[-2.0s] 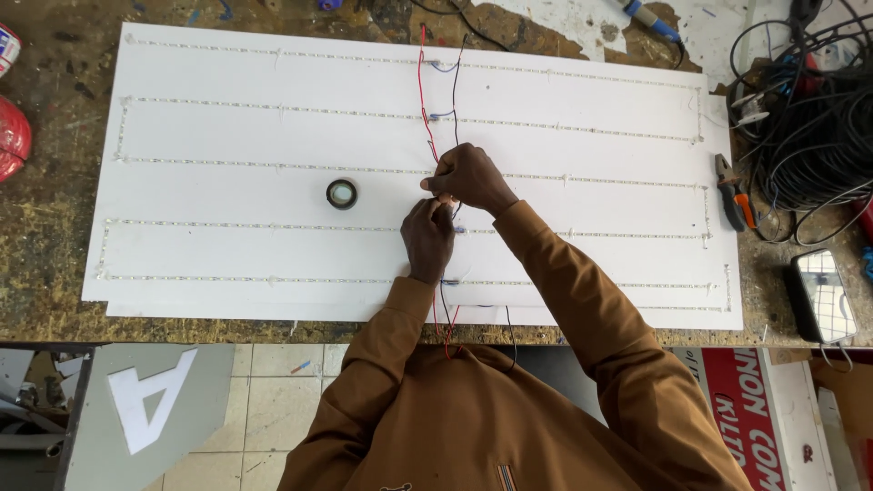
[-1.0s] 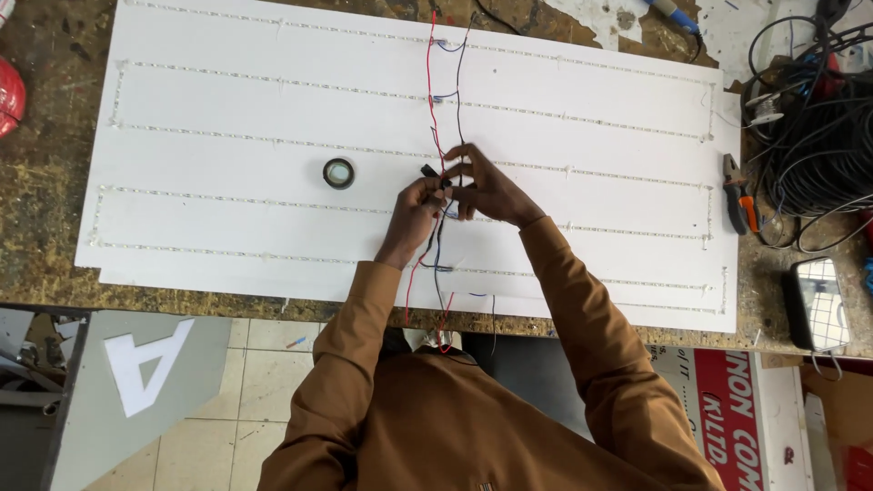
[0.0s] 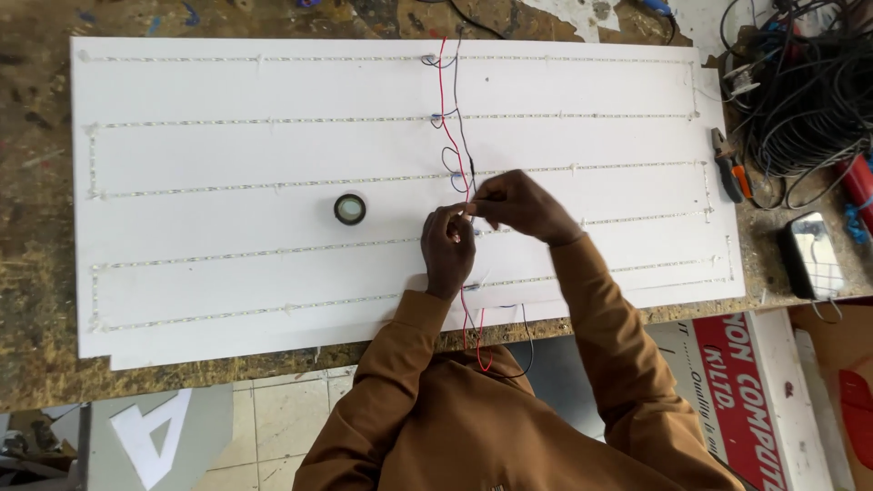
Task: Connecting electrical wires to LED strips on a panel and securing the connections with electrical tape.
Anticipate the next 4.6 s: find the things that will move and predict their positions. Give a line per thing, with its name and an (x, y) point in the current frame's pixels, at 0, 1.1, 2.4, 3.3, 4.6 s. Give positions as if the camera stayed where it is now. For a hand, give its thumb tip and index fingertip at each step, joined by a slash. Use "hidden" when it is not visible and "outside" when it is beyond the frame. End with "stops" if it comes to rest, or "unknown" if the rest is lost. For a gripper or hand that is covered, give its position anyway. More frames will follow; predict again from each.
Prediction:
red and black wires: (468, 195) (463, 153) (483, 142) (477, 139) (482, 153)
strip of black tape: (467, 213) (429, 197) (469, 207) (474, 197) (463, 213)
right hand: (469, 210)/(470, 216) (471, 198)/(467, 205) (473, 203)/(472, 204) (482, 191)/(472, 202) (482, 207)/(479, 208)

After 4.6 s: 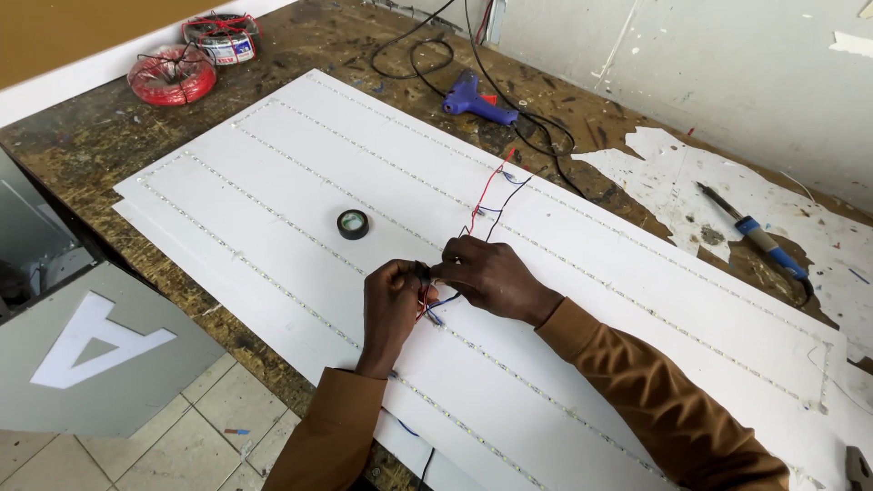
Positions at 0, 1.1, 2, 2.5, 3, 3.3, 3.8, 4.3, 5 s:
strip of black tape: (423, 274) (452, 283) (405, 256) (438, 275) (437, 278) (446, 275) stops
left hand: (420, 271)/(431, 276) (435, 292)/(445, 282) (416, 258)/(429, 282) (426, 290)/(433, 279) (423, 293)/(438, 296) (427, 292)/(442, 288) (441, 288)/(447, 278) (434, 286)/(448, 284) (433, 297)/(443, 284)
right hand: (442, 279)/(439, 278) (450, 270)/(443, 280) (449, 278)/(435, 279) (449, 273)/(447, 274) (446, 280)/(446, 280) (451, 271)/(447, 274) (452, 269)/(440, 270) (457, 270)/(434, 251) (448, 263)/(441, 265)

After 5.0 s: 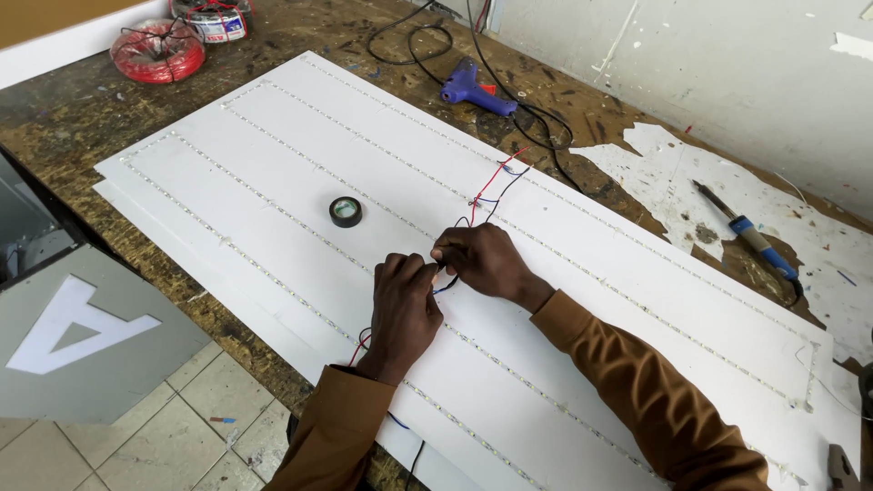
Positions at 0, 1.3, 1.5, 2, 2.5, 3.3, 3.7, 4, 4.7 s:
red and black wires: (473, 220) (470, 221) (471, 220) (472, 213) (469, 217) (466, 216) (467, 218) (467, 213) (463, 236)
left hand: (428, 286)/(438, 273) (429, 279)/(436, 277) (435, 274)/(436, 263) (433, 273)/(436, 271) (433, 274)/(439, 264) (429, 267)/(433, 271) (435, 271)/(436, 274) (425, 271)/(423, 257) (392, 315)/(427, 294)
right hand: (444, 252)/(437, 254) (441, 256)/(437, 258) (441, 251)/(434, 258) (448, 255)/(438, 257) (444, 256)/(448, 261) (444, 261)/(442, 259) (444, 266)/(438, 263) (443, 261)/(438, 258) (457, 287)/(431, 284)

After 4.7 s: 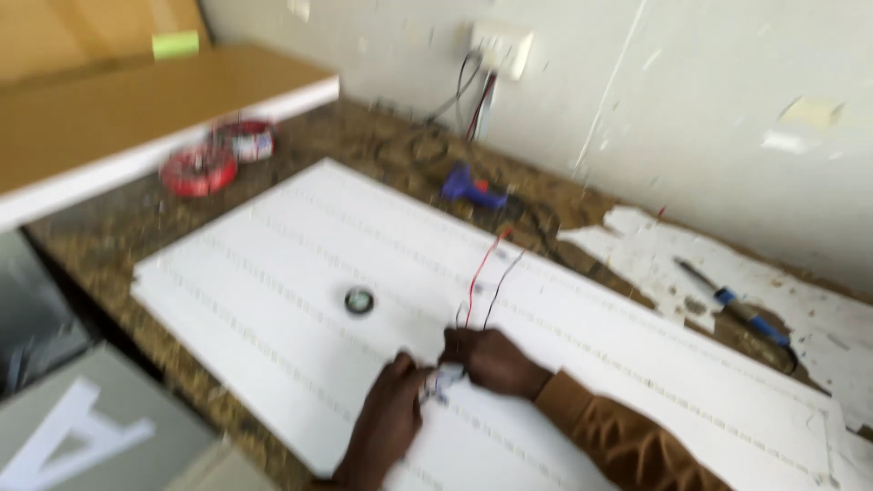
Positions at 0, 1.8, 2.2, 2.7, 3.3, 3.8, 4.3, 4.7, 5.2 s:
black electrical tape roll: (359, 300) (459, 373) (480, 378) (471, 376) (478, 373) (473, 374) (467, 378) (466, 379) (454, 378)
red and black wires: (471, 316) (471, 343) stops
left hand: (407, 397)/(440, 374) (439, 384)/(443, 373) (460, 394)/(472, 377) (458, 388)/(461, 381) (465, 390)/(465, 371) (461, 391)/(466, 381) (461, 398)/(468, 390) (459, 391)/(465, 387) (443, 385)/(448, 378)
right hand: (468, 366)/(443, 364) (477, 362)/(462, 356) (477, 376)/(469, 361) (472, 388)/(472, 358) (471, 382)/(466, 371) (475, 385)/(474, 373) (477, 389)/(475, 386) (477, 385)/(474, 379) (477, 394)/(476, 384)

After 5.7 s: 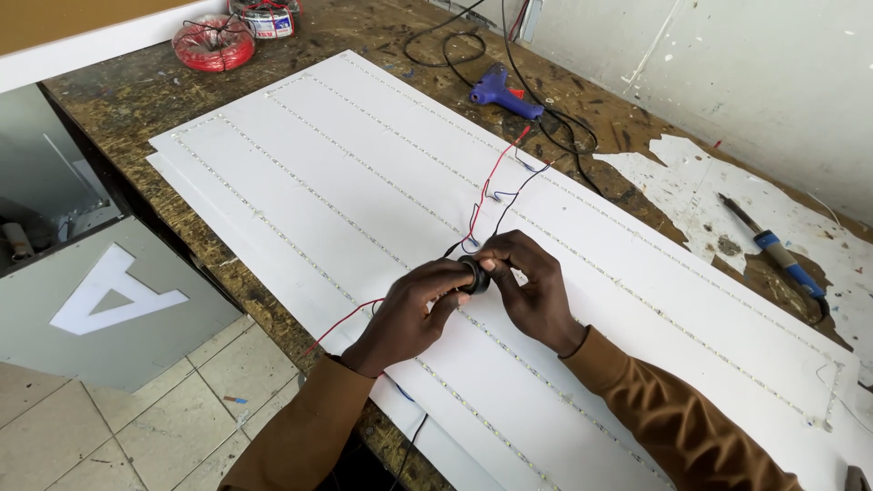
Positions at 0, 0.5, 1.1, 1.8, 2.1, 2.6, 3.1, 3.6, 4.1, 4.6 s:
black electrical tape roll: (472, 274) (458, 284) (445, 265) (451, 266) (441, 258) (468, 288) (404, 251) (380, 257) (378, 221) (440, 259)
strip of black tape: hidden hidden hidden hidden hidden hidden (453, 288) (430, 283) (421, 274) (501, 346)
left hand: (463, 291)/(481, 271) (451, 301)/(463, 290) (440, 284)/(450, 273) (442, 284)/(455, 274) (436, 277)/(445, 264) (469, 314)/(479, 296) (413, 265)/(407, 255) (388, 268)/(377, 259) (382, 251)/(398, 236) (438, 293)/(478, 248)
right hand: (485, 258)/(472, 253) (476, 266)/(468, 267) (471, 286)/(465, 278) (477, 291)/(472, 292) (469, 286)/(475, 238) (484, 266)/(480, 262) (489, 303)/(488, 301) (484, 304)/(481, 301) (498, 251)/(497, 216) (460, 293)/(458, 286)

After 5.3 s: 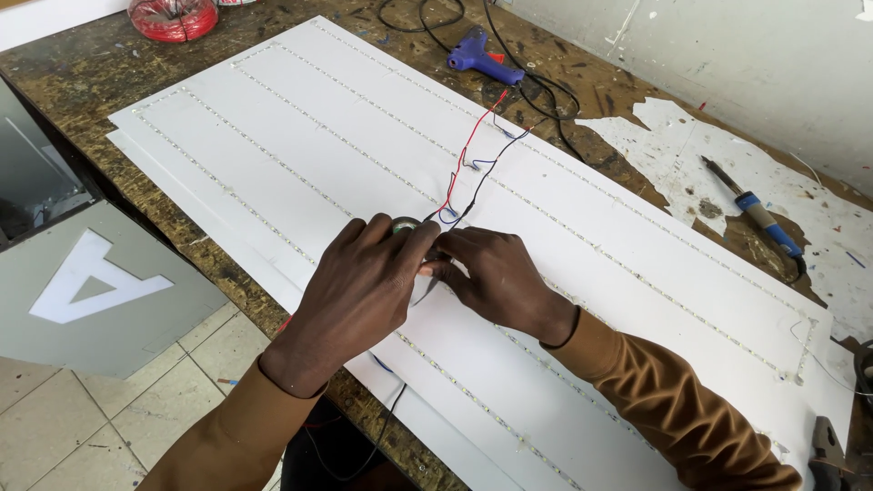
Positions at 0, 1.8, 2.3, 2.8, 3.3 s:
black electrical tape roll: (405, 232) (447, 188) (376, 190) hidden hidden
strip of black tape: (428, 284) (532, 213) (476, 178) (401, 172) (381, 209)
left hand: (409, 268)/(436, 234) (463, 205)/(456, 209) (378, 204)/(371, 210) (390, 152)/(405, 135) (369, 158)/(374, 162)
right hand: (430, 266)/(435, 259) (536, 133)/(525, 153) (470, 186)/(455, 170) (396, 196)/(384, 181) (425, 176)/(393, 179)

